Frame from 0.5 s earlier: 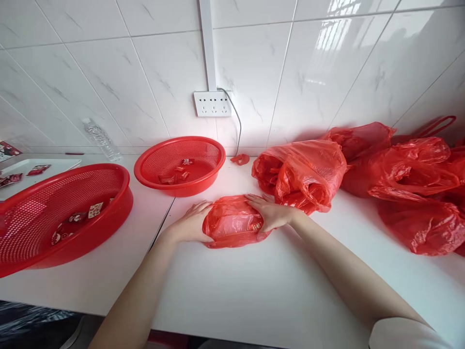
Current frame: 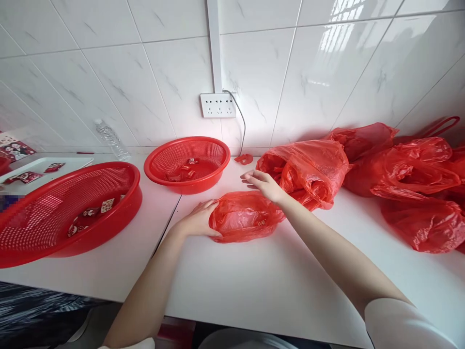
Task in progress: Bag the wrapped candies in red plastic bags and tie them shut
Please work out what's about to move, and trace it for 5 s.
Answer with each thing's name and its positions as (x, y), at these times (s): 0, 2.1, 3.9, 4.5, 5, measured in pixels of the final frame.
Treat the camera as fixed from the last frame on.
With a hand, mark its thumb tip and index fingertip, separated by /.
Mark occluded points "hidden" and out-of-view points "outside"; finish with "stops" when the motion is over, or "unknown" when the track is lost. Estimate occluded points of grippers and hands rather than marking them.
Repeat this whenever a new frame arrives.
red plastic colander basket: (187, 165) (245, 100) outside (59, 236) (59, 236)
red plastic colander basket: (71, 213) (71, 213) (187, 166) (189, 160) (189, 160)
red plastic bag: (246, 217) (234, 204) (233, 206) (233, 206) (230, 204)
left hand: (222, 235)/(224, 200) (201, 199)/(208, 194) (187, 193)/(178, 180) (199, 198)/(193, 211) (207, 199)/(199, 208)
right hand: (245, 175)/(242, 179) (317, 157)/(316, 149) (85, 258)/(98, 253) unknown

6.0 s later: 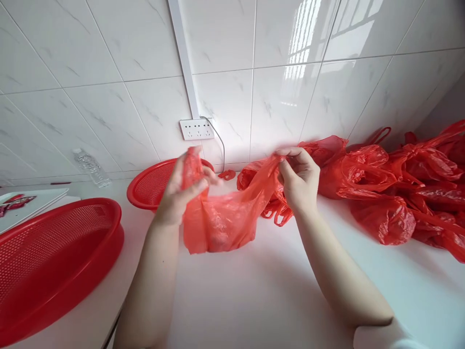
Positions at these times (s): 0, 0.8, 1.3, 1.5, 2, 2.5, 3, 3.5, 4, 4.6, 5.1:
red plastic bag: (222, 219) (221, 232) (230, 231) (233, 239) (247, 220) (243, 227) (273, 235) (464, 145) (422, 163) stops
red plastic bag: hidden hidden hidden hidden hidden hidden hidden hidden (284, 186) (287, 173) (231, 199)
left hand: (210, 181)/(205, 151) (227, 185)/(231, 191) (220, 193)/(227, 195) (224, 197)/(223, 198) (203, 214)/(203, 210) unknown
right hand: (276, 160)/(273, 157) (240, 214)/(236, 222) (234, 191)/(223, 178) (248, 190)/(236, 191) (283, 199)/(273, 199) (251, 224)/(236, 221) (280, 224)/(266, 217) (430, 131)/outside (275, 185)/(267, 180) (293, 158)/(285, 163) (255, 182)/(264, 197)

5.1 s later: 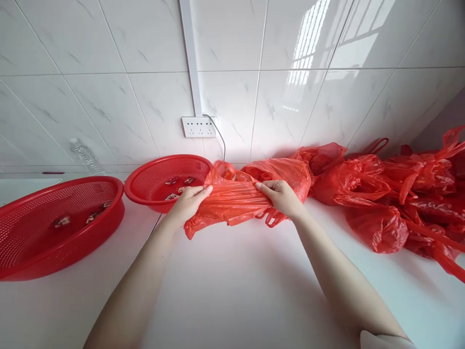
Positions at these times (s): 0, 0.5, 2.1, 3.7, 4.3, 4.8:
red plastic colander basket: (169, 181) (169, 181) (169, 181) (169, 181) (174, 183) (208, 178)
red plastic bag: (231, 200) (233, 214) (251, 212) (228, 242) (232, 247) (232, 247)
right hand: (257, 184)/(264, 199) (255, 206)/(262, 208) (268, 180)/(265, 184) (243, 245)/(243, 241) (233, 201)/(233, 198) (243, 198)/(242, 191)

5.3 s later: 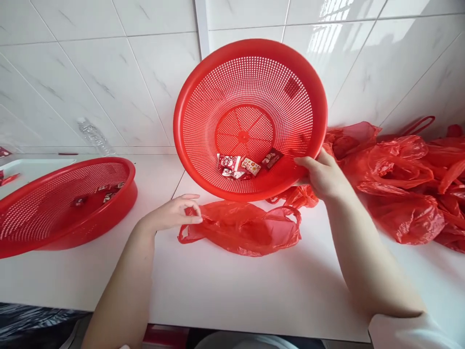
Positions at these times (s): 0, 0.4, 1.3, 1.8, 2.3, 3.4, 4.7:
red plastic colander basket: (67, 206) (67, 206) (67, 206) (67, 206) (67, 206) (67, 206) (187, 166)
red plastic colander basket: (250, 122) (252, 118) (251, 120) (247, 121) (238, 129) hidden outside
red plastic bag: (243, 228) (247, 229) (246, 230) (242, 220) (234, 219) (233, 206) (233, 206)
left hand: (203, 215)/(200, 215) (209, 216)/(213, 226) (217, 214)/(224, 217) (229, 222)/(233, 204) (200, 207)/(189, 205) (185, 186)/(183, 195) (186, 191)/(170, 171)

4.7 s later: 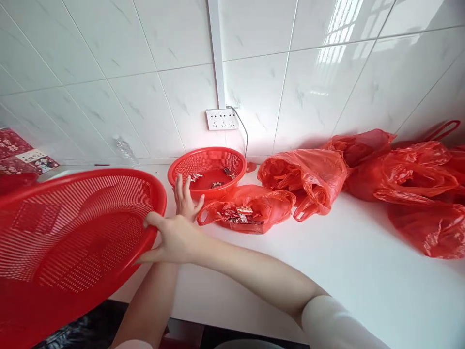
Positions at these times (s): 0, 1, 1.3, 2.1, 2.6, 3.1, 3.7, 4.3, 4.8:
red plastic colander basket: (76, 247) (128, 208) stops
red plastic bag: (248, 209) (247, 207) (240, 196) (263, 212) (247, 215) (260, 219) (261, 190) (266, 220) (324, 202)
left hand: (204, 196)/(190, 177) (211, 213)/(200, 222) (198, 187)/(196, 184) (274, 180)/(276, 190) (251, 168)/(258, 171) (245, 194)/(261, 200) (230, 171)/(221, 182) (229, 189)/(227, 187) (226, 186)/(223, 185)
right hand: (129, 265)/(145, 230) (287, 200)/(278, 186) (308, 153)/(309, 150) (279, 181)/(262, 174) (280, 195)/(281, 193) (265, 176)/(248, 168) (317, 164)/(310, 167) (282, 190)/(275, 181) (338, 187)/(342, 191)

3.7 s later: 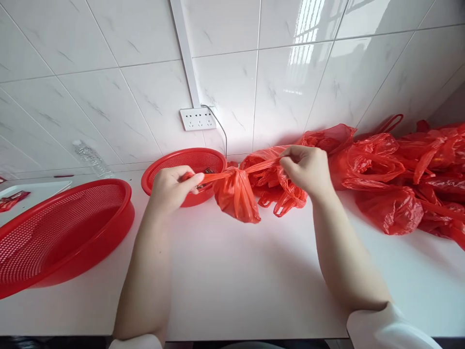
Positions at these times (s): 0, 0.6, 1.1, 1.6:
red plastic bag: (236, 194) (245, 223) (298, 199) hidden
left hand: (202, 177)/(193, 189) (206, 195)/(204, 192) stops
right hand: (288, 162)/(283, 166) (259, 191)/(252, 182) (309, 183)/(313, 187) unknown

